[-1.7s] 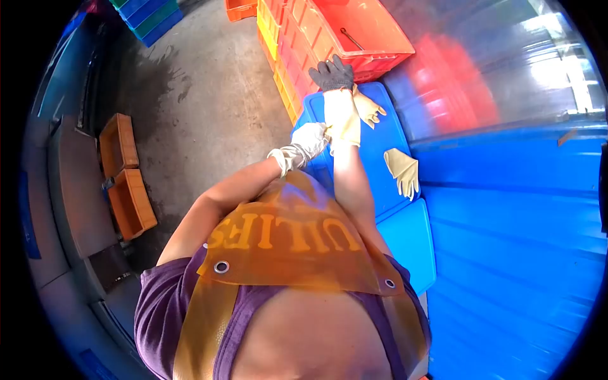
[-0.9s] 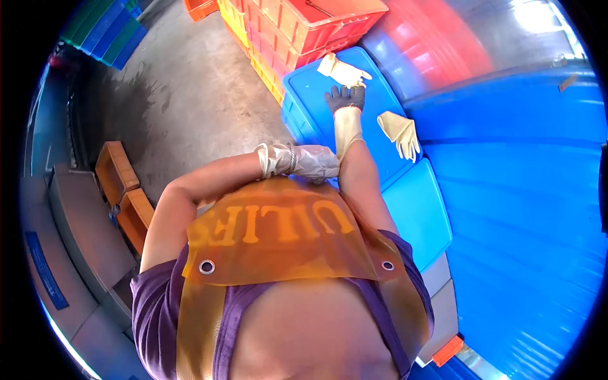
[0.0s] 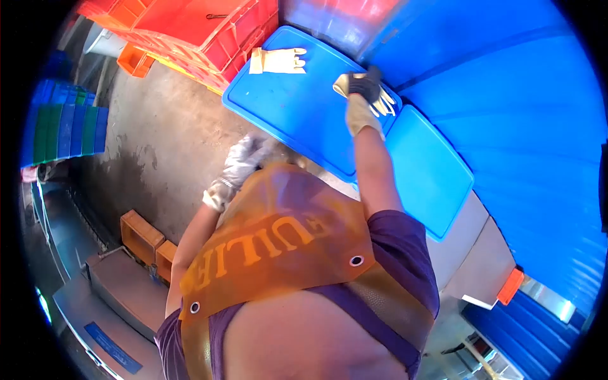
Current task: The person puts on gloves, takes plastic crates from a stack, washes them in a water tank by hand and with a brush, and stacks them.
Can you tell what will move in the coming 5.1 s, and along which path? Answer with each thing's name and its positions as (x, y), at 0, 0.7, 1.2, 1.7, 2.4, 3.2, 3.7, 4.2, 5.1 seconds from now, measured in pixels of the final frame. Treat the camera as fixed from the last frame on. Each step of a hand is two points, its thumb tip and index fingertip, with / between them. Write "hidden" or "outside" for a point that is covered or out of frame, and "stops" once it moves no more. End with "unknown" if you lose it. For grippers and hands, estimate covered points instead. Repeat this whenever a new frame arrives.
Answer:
yellow rubber glove: (366, 93) (211, 140) (207, 190) (207, 190) (207, 190) (207, 190) (205, 190) (178, 183) (122, 160)
left hand: (269, 147)/(266, 143) (196, 163)/(223, 150) (221, 230)/(223, 228) (203, 232)/(207, 232) (197, 210)/(196, 210) (200, 198)/(199, 195) (205, 194)/(204, 193) (182, 195)/(179, 185) (123, 163)/(121, 150)
right hand: (346, 73)/(371, 69) (244, 160)/(236, 154) (243, 167)/(239, 157) (257, 147)/(265, 132) (247, 117)/(246, 88) (246, 107)/(252, 89) unknown

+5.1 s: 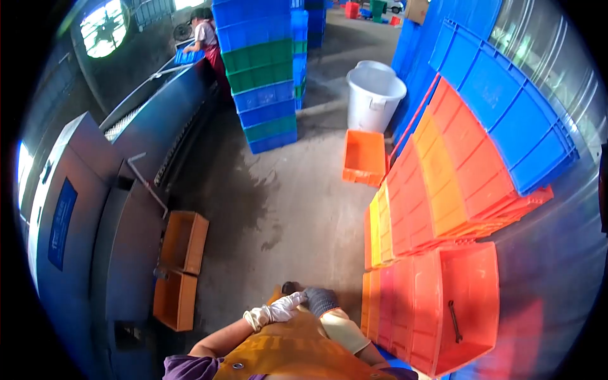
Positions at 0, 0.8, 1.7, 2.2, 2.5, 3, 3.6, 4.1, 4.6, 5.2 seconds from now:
yellow rubber glove: (296, 302) (319, 153) (319, 72) (330, 60) (328, 47) (329, 45) (334, 43) (333, 32) (333, 23) hidden
left hand: (296, 312)/(308, 300) (323, 156)/(311, 140) (319, 64)/(321, 60) (331, 55)/(330, 54) (333, 45)/(331, 46) (329, 48)/(330, 48) (331, 38)/(332, 39) (331, 32)/(330, 33) (335, 27)/(334, 26) (331, 25)/(331, 24)
right hand: (300, 300)/(305, 297) (325, 151)/(322, 155) (319, 75)/(321, 77) (328, 62)/(330, 65) (329, 48)/(330, 51) (330, 43)/(330, 43) (331, 49)/(334, 47) (329, 32)/(328, 33) (335, 20)/(336, 21) (330, 25)/(333, 28)

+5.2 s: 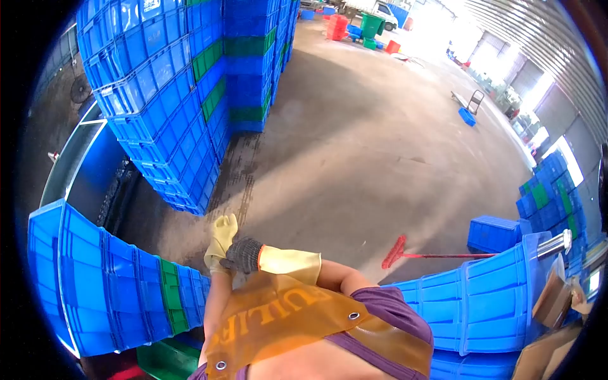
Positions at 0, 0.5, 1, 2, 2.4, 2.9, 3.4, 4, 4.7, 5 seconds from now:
left hand: (228, 236)/(233, 220) (203, 211)/(201, 205) (182, 162)/(179, 148) (151, 186)/(161, 168) (148, 223)/(150, 201) (165, 260)/(171, 251) (165, 279)/(171, 272) (143, 220)/(149, 218) (95, 216)/(99, 213) (76, 204)/(80, 204)
right hand: (221, 263)/(237, 261) (212, 271)/(221, 272) (211, 255)/(212, 251) (218, 280)/(222, 276) (228, 282)/(232, 280) (258, 256)/(255, 249) (226, 241)/(223, 236) (170, 198)/(173, 199) (115, 211)/(121, 214) (93, 191)/(98, 194)

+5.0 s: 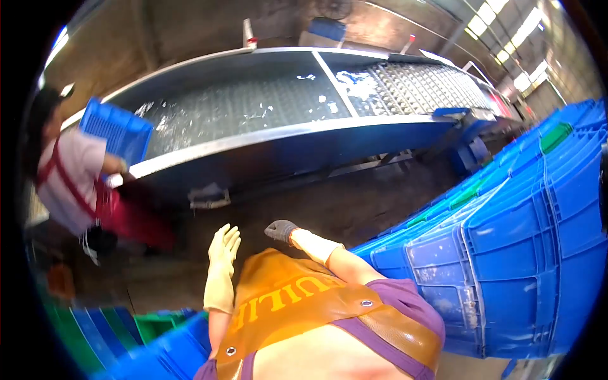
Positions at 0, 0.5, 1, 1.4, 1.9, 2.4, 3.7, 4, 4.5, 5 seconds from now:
tall stack of blue crates: (485, 280) (485, 280) (485, 280) (485, 280) (485, 280) (503, 279) (463, 296) (468, 292) (472, 299) (489, 291)
left hand: (221, 230)/(229, 227) (207, 217)/(215, 214) (275, 212)/(272, 215) (352, 231)/(346, 231) (458, 195)/(488, 186) (446, 230)/(488, 211) (487, 202)/(503, 201) (482, 193)/(500, 193) (468, 200)/(492, 198) (444, 218)/(480, 212)
right hand: (265, 232)/(268, 234) (236, 155)/(230, 135) (238, 152)/(222, 138) (251, 199)/(239, 203) (412, 349)/(415, 359) (391, 360)/(405, 369) (391, 356)/(392, 364) (388, 361)/(391, 370) (389, 366)/(392, 374) (397, 371)/(404, 377)

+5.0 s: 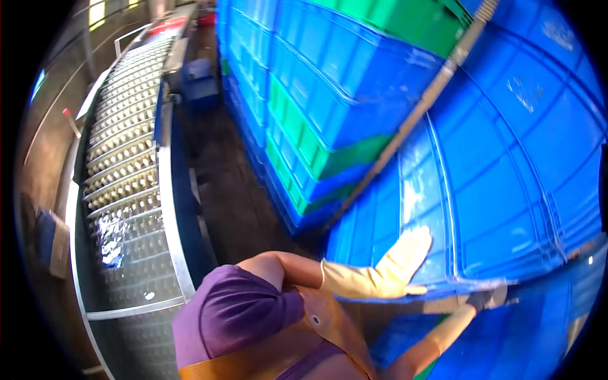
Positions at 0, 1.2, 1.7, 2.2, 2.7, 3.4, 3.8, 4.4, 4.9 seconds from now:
tall stack of blue crates: (456, 195) (433, 179) (442, 178) stops
blue plastic crate: hidden hidden hidden hidden hidden outside outside (138, 374) (136, 372)
blue plastic crate: hidden (524, 90) (557, 111) (557, 111) hidden hidden hidden hidden hidden
left hand: (421, 291)/(426, 239) (383, 172)/(387, 146) unknown
right hand: (486, 281)/(490, 273) (435, 259)/(441, 252) (406, 288)/(409, 284) (397, 350)/(395, 349) outside (126, 337)/(126, 334) (149, 332)/(148, 325) (143, 354)/(135, 350) outside

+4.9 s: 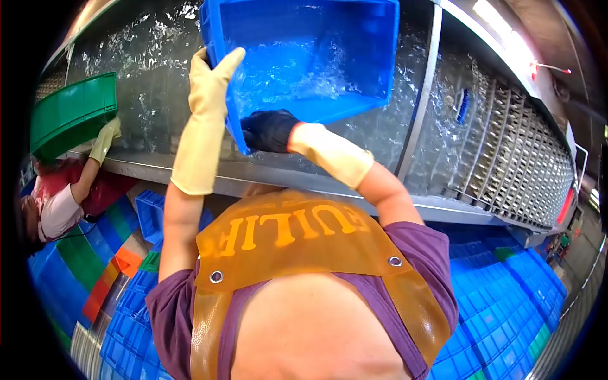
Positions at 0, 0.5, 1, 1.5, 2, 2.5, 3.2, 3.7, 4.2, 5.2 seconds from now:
blue plastic crate: (299, 62) (285, 38) (287, 42) (279, 68) (263, 84) (141, 153) (267, 223) (258, 230) stops
blue plastic crate: outside outside outside outside outside outside outside outside outside (264, 369)
left hand: (240, 50)/(217, 48) (232, 103)/(199, 104) (204, 115)/(186, 118) (195, 113)/(181, 97) (215, 257)/(197, 253) (234, 304)/(216, 299) (270, 258)/(272, 255) (271, 257)/(274, 254) unknown
right hand: (246, 140)/(245, 124) (301, 125)/(311, 118) (301, 131)/(303, 126) (370, 68)/(381, 60) (362, 82)/(348, 77) (215, 177)/(208, 151) (246, 182)/(221, 171) (244, 188)/(217, 175) unknown

